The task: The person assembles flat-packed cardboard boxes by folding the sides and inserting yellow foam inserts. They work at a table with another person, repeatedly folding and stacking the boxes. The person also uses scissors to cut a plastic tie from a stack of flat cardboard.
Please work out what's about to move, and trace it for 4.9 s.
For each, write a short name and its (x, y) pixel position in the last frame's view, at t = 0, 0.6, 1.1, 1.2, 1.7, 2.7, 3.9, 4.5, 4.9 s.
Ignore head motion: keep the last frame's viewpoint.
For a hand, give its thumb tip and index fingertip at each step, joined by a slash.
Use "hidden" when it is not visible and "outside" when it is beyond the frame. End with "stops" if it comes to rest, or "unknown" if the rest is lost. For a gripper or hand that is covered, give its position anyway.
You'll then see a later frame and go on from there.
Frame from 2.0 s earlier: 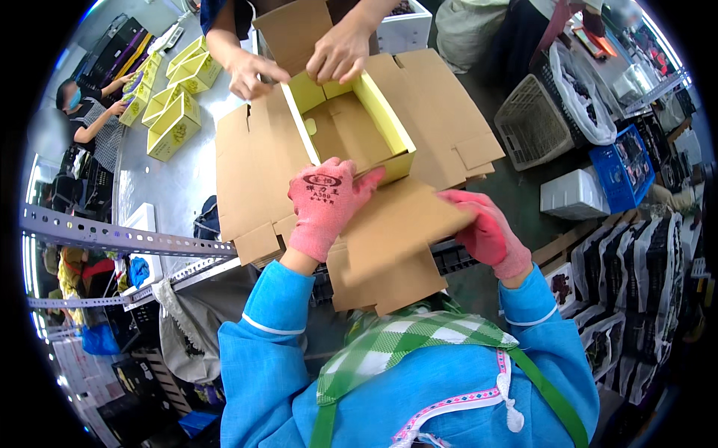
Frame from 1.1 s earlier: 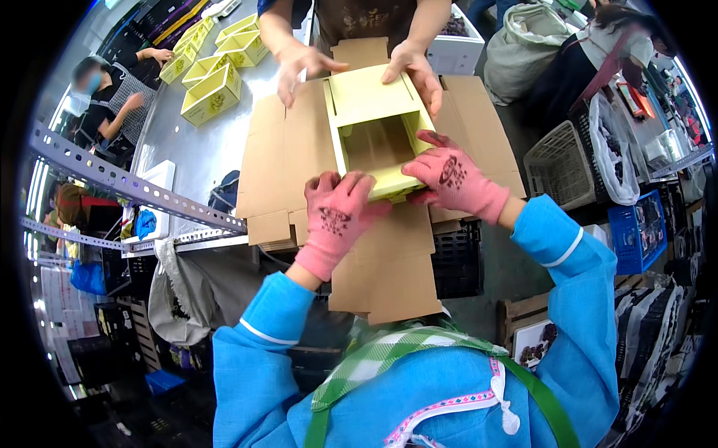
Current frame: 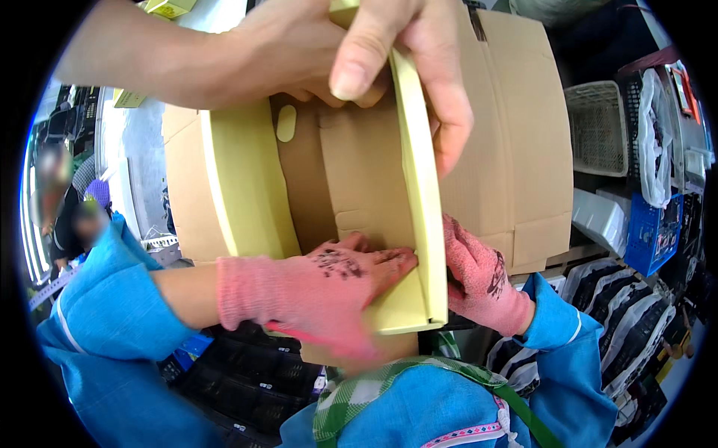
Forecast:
yellow printed cardboard box: (331, 179) (350, 185) (324, 193) (271, 193) (369, 161) (114, 61) stops
yellow printed cardboard box: (482, 157) (482, 157) (482, 157) (482, 157) (482, 157) (482, 157) (335, 146) (331, 141) (338, 155)
left hand: (369, 350)/(409, 254) (338, 358)/(387, 288) (356, 330)/(396, 270) (353, 340)/(362, 296) (296, 312)/(289, 239) (202, 272)/(209, 206) (198, 209)/(193, 215) (183, 250)/(158, 227) (302, 258)/(281, 218)
right hand: (435, 277)/(424, 214) (432, 282)/(421, 213) (428, 305)/(447, 229) (388, 360)/(382, 295) (361, 338)/(334, 266) (541, 254)/(551, 173) (542, 196)/(541, 188) (560, 210)/(578, 191) (416, 259)/(440, 234)

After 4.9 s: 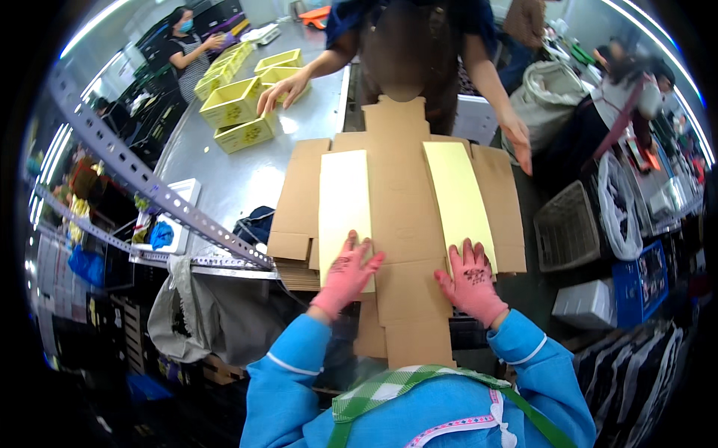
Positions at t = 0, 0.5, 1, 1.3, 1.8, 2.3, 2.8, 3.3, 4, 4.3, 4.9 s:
yellow printed cardboard box: (404, 213) (407, 223) (412, 221) (410, 225) (412, 190) (414, 186) (428, 185) (423, 186) (421, 192) (421, 187) (412, 213)
left hand: (379, 259)/(365, 240) (354, 262)/(310, 228) (358, 298)/(379, 263) (365, 269)/(371, 250) (411, 240)/(409, 221) (420, 231)/(399, 231) (438, 235)/(415, 236) (398, 234)/(398, 215) (414, 252)/(407, 227) (418, 255)/(406, 235) (433, 286)/(447, 264)
right hand: (447, 267)/(459, 249) (474, 257)/(489, 238) (469, 296)/(455, 267) (470, 271)/(467, 257) (425, 234)/(429, 197) (464, 288)/(471, 271) (469, 260)/(490, 229) (462, 225)/(482, 199) (448, 251)/(449, 228) (444, 251)/(452, 237) (459, 271)/(457, 228)

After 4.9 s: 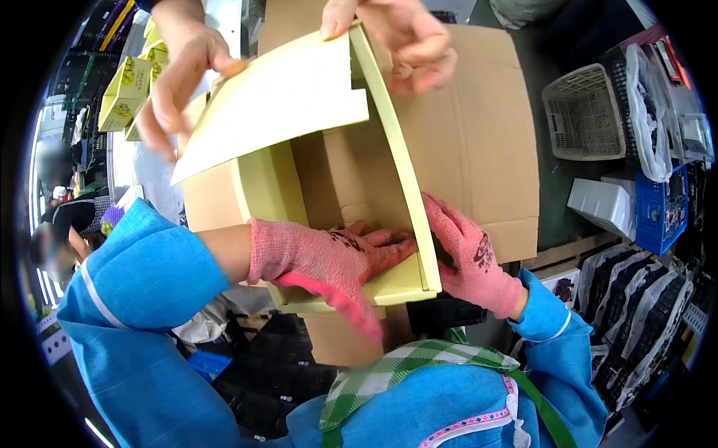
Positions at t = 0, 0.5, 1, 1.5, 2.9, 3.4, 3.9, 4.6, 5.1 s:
yellow printed cardboard box: (337, 179) (333, 174) (331, 177) (353, 179) (340, 182) (334, 182) (331, 187) stops
yellow printed cardboard box: (460, 146) (460, 146) (460, 146) (460, 146) (460, 146) (460, 146) (460, 146) (460, 146) (323, 168)
left hand: (369, 334)/(408, 253) (364, 308)/(399, 252) (296, 292)/(269, 236) (360, 303)/(294, 233) (341, 306)/(371, 265) (349, 335)/(406, 254) (270, 313)/(236, 203) (208, 218)/(176, 212) (199, 202)/(190, 202)
right hand: (430, 258)/(419, 196) (429, 252)/(421, 190) (364, 311)/(337, 256) (380, 300)/(359, 264) (411, 288)/(427, 212) (421, 266)/(417, 199) (529, 185)/(530, 135) (540, 175)/(564, 151) (522, 189)/(538, 179)

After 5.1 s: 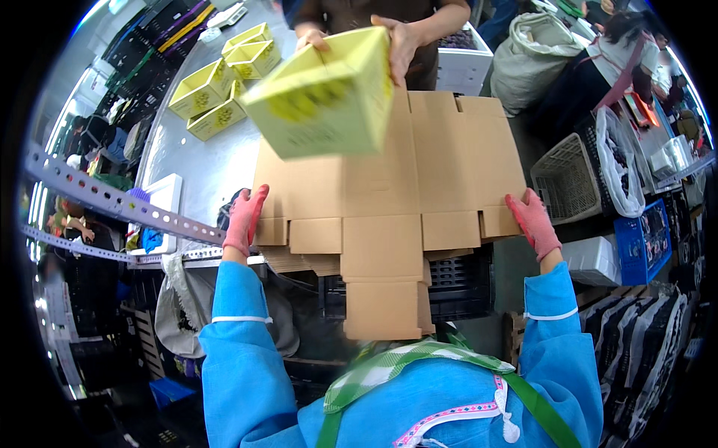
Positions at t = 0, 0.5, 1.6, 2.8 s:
left hand: (264, 187)/(246, 192) (278, 198)/(255, 172) (356, 238)/(357, 219) (393, 241)/(391, 196)
right hand: (508, 196)/(519, 196) (498, 183)/(512, 172) (411, 208)/(407, 164) (400, 213)/(405, 185)

